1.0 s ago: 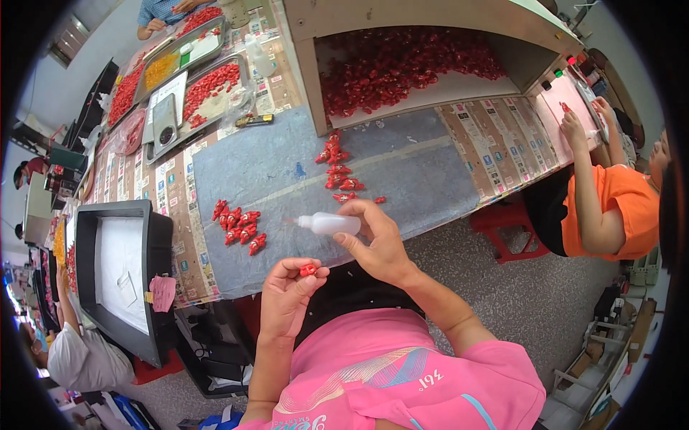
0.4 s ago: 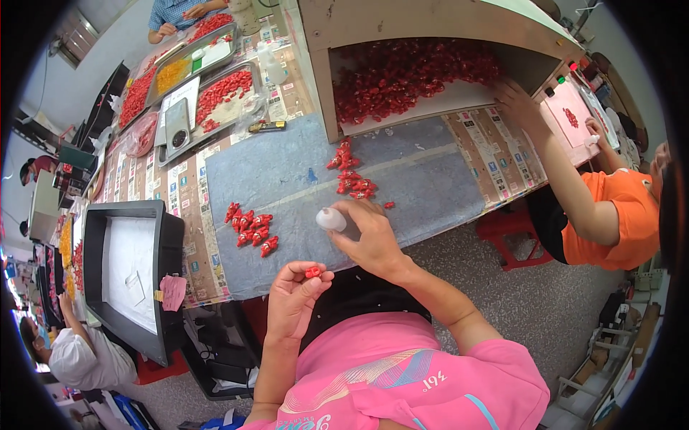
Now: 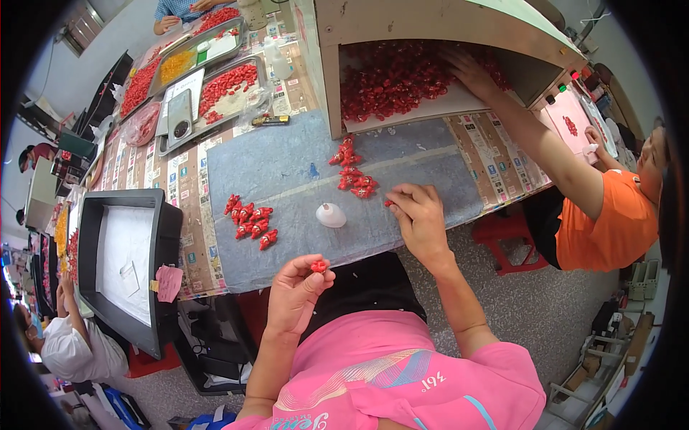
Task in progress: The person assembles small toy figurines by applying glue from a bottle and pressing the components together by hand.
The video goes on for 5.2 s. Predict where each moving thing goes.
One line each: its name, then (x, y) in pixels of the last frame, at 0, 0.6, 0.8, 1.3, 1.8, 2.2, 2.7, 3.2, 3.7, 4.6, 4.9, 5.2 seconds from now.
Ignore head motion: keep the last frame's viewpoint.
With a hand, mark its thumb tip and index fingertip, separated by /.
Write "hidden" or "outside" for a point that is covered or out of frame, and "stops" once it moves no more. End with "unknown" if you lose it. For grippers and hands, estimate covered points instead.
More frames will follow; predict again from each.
red toy figurine: (319, 267) (334, 270) (337, 271) (344, 271) (346, 276) (341, 274) (340, 275) (311, 246) (272, 219) stops
small red toy part: (389, 202) (344, 265) (343, 267) hidden hidden hidden hidden hidden hidden hidden hidden hidden
red toy figurine: (363, 192) (363, 192) (363, 192) (363, 192) (363, 192) (363, 192) (363, 192) (363, 192) (364, 192) (337, 265) (323, 265) (315, 262)
left hand: (319, 276)/(318, 257) (327, 278)/(325, 261) (333, 280)/(328, 263) (339, 281)/(335, 268) (342, 283)/(339, 272) (335, 279)/(330, 269) (334, 282)/(329, 272) (305, 255)/(301, 246) (268, 228)/(264, 219) (334, 269)/(331, 253) (314, 270)/(316, 259) (309, 270)/(309, 256)
right hand: (397, 209)/(393, 198) (353, 270)/(352, 260) (352, 272)/(350, 264) (356, 271)/(351, 264) (357, 275)/(357, 268) (358, 276)/(355, 264) (352, 275)/(351, 267) (370, 241)/(369, 231) (371, 201)/(371, 188) (343, 274)/(347, 256) (352, 239)/(360, 204) (335, 234)/(338, 202)

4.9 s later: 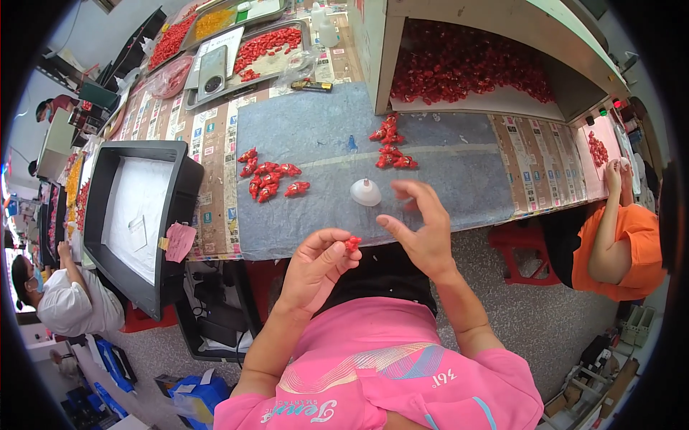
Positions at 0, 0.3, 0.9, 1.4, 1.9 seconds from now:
translucent glue bottle: (365, 192) (372, 194) (424, 230) stops
right hand: (384, 220)/(398, 185) (366, 212)/(374, 179) (419, 245)/(428, 217) (417, 241)/(422, 219) (417, 241)/(421, 222)

